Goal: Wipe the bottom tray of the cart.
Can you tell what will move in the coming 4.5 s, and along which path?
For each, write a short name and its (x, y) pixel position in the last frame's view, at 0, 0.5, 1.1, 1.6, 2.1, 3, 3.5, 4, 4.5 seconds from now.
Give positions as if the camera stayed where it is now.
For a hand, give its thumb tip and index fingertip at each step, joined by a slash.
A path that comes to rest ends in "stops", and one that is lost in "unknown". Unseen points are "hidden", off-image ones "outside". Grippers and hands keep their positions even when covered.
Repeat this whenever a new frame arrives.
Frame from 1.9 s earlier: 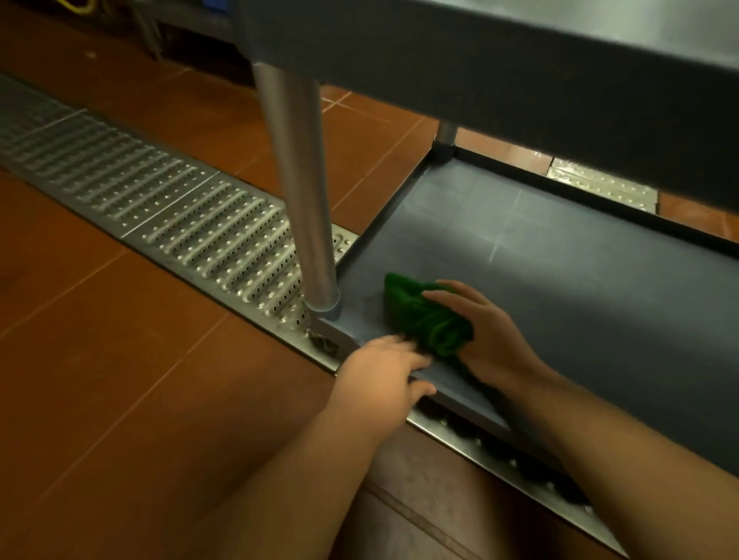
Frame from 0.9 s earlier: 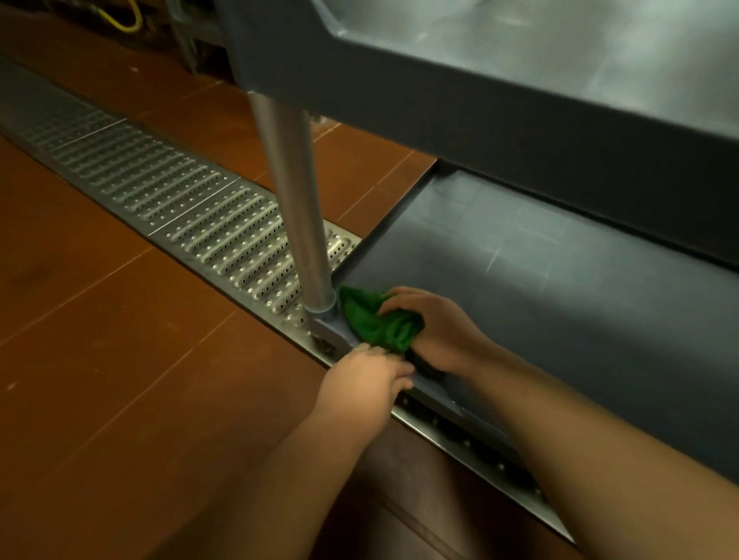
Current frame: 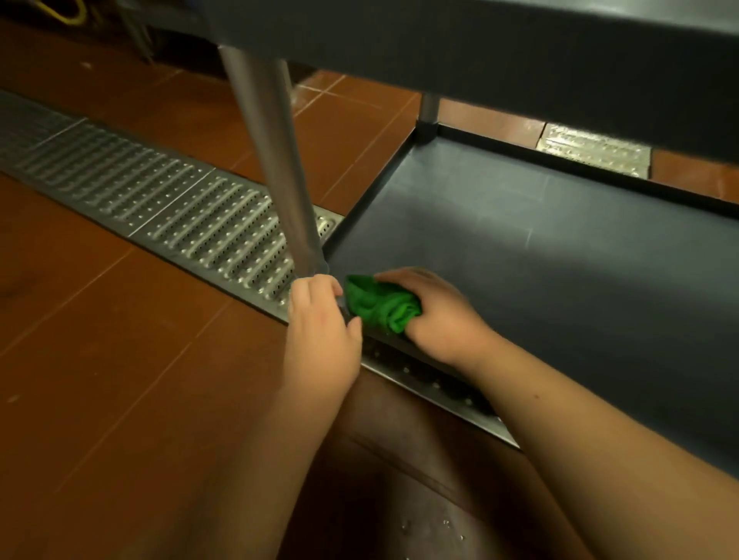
green cloth: (382, 304) (354, 318) (409, 343) (467, 375) (560, 414) outside (723, 379) (479, 304) outside
left hand: (354, 322)/(345, 292) (329, 282)/(332, 309) (369, 311)/(372, 337) (426, 334)/(439, 364) (506, 363)/(512, 401) (612, 409)/(626, 452) (525, 365)/(530, 353) (428, 346)/(435, 339) (508, 349)/(518, 336)
right hand: (392, 311)/(375, 280) (356, 330)/(356, 292) (416, 363)/(417, 326) (476, 395)/(477, 354) (574, 437)/(573, 393) outside (713, 393)/(737, 366) (492, 320)/(486, 284) outside

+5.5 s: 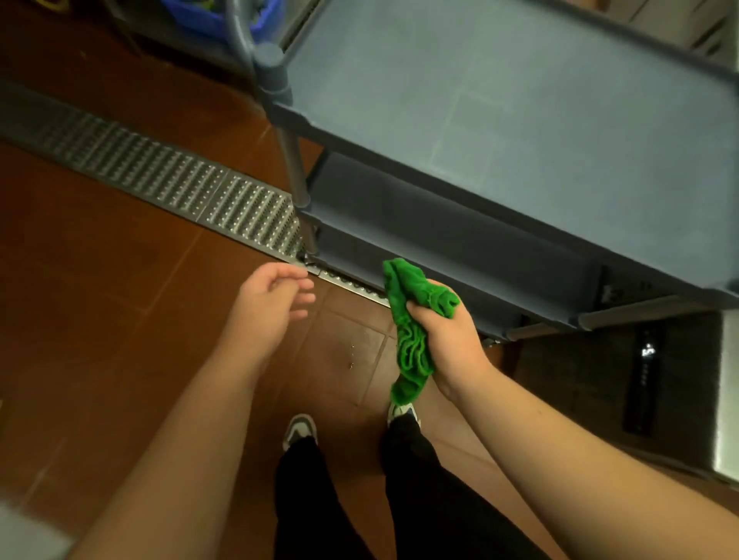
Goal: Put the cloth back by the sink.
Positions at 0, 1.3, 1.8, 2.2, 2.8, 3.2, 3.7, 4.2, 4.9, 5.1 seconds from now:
green cloth: (412, 321) (688, 87) outside outside outside outside outside outside outside outside
left hand: (292, 282)/(305, 274) outside outside outside outside outside outside outside outside outside
right hand: (406, 308)/(410, 283) outside outside outside outside outside outside outside outside outside

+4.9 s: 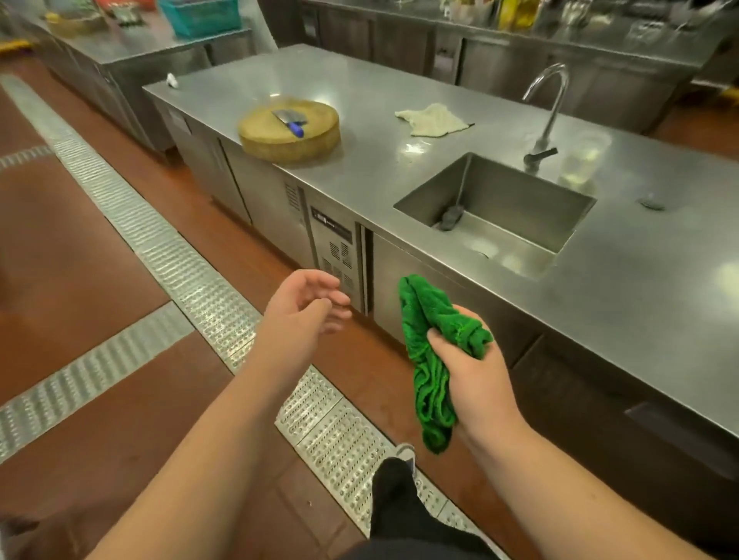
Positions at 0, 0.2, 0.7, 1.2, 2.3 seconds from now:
green cloth: (431, 350) (434, 264) (424, 213) (425, 214) (442, 242)
left hand: (323, 308)/(338, 288) (353, 230)/(365, 216) (422, 195)/(417, 199) (409, 200)/(410, 200) (405, 245)/(427, 224)
right hand: (427, 330)/(435, 307) (430, 250)/(437, 235) (434, 200)/(432, 198) (458, 222)/(462, 226) (453, 258)/(473, 253)

